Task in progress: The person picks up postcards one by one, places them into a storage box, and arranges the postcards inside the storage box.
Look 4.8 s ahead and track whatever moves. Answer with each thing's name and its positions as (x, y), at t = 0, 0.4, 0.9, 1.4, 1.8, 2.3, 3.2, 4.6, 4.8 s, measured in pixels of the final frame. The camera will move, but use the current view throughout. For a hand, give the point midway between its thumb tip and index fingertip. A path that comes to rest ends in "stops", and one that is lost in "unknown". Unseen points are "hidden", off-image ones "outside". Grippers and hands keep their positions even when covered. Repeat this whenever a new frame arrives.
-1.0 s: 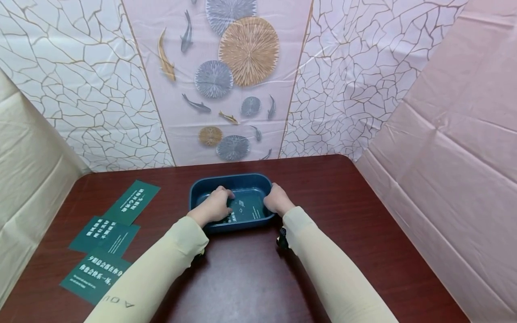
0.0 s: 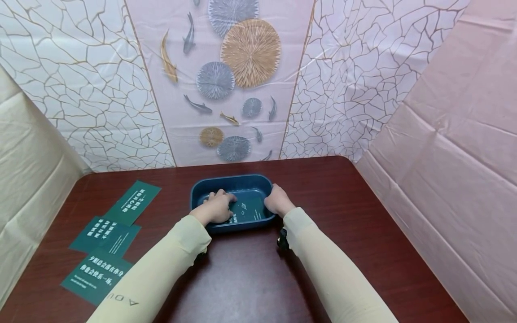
left hand: (242, 205) (240, 206) (239, 200) (202, 183) (155, 192) (133, 206) (123, 209) (126, 210) (128, 207)

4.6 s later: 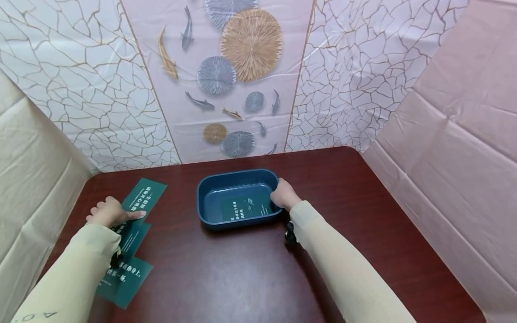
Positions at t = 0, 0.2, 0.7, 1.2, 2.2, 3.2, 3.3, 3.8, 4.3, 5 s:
green postcard with white text: (141, 200) (142, 199) (153, 189) (172, 165) (240, 191) (246, 200) (246, 201) (246, 202) (246, 203) (247, 206)
left hand: (134, 209) (136, 206) (141, 185) (158, 166) (231, 181) (237, 194) (237, 194) (237, 196) (238, 198) (239, 203)

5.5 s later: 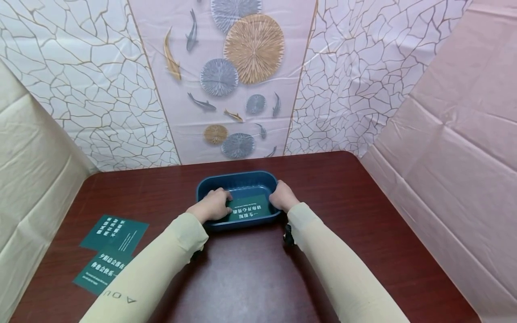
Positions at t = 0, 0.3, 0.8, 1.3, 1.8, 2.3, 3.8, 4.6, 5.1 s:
green postcard with white text: (101, 271) (101, 271) (101, 271) (101, 271) (115, 281) (116, 281) (115, 274) (149, 261) (170, 240)
left hand: (239, 204) (239, 198) (198, 194) (154, 246) (139, 264) (139, 263) (127, 262) (151, 236) (166, 221)

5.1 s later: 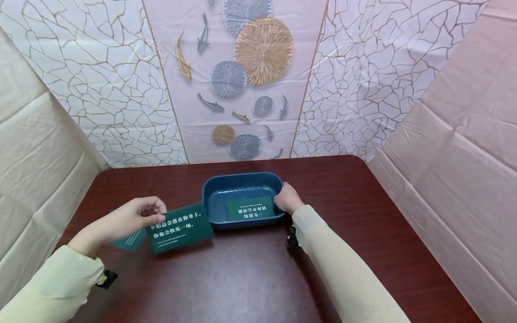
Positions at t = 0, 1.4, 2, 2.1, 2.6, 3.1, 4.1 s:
green postcard with white text: (179, 228) (223, 190) (234, 189) (237, 190) (244, 194) (246, 198) (250, 204)
left hand: (172, 218) (215, 180) (226, 179) (229, 180) (238, 182) (242, 187) (245, 198)

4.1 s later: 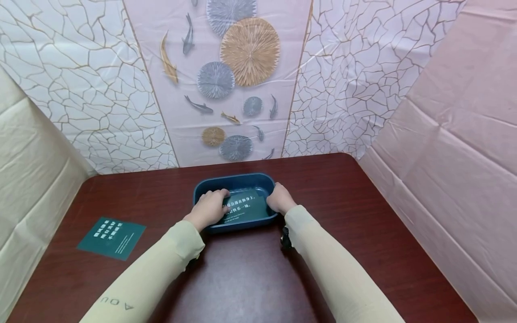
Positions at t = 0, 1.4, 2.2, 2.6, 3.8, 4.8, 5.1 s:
left hand: (237, 200) (242, 203) (236, 198) (202, 194) (108, 226) (109, 228) (114, 225)

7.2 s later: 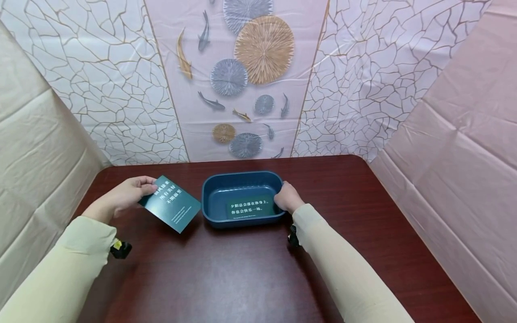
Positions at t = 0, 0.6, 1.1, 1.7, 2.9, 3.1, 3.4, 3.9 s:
green postcard with white text: (170, 204) (170, 189) (196, 185) (217, 186) (246, 199) (249, 201) (251, 203) (251, 205)
left hand: (166, 185) (160, 174) (184, 170) (204, 175) (240, 188) (241, 192) (242, 197) (243, 200)

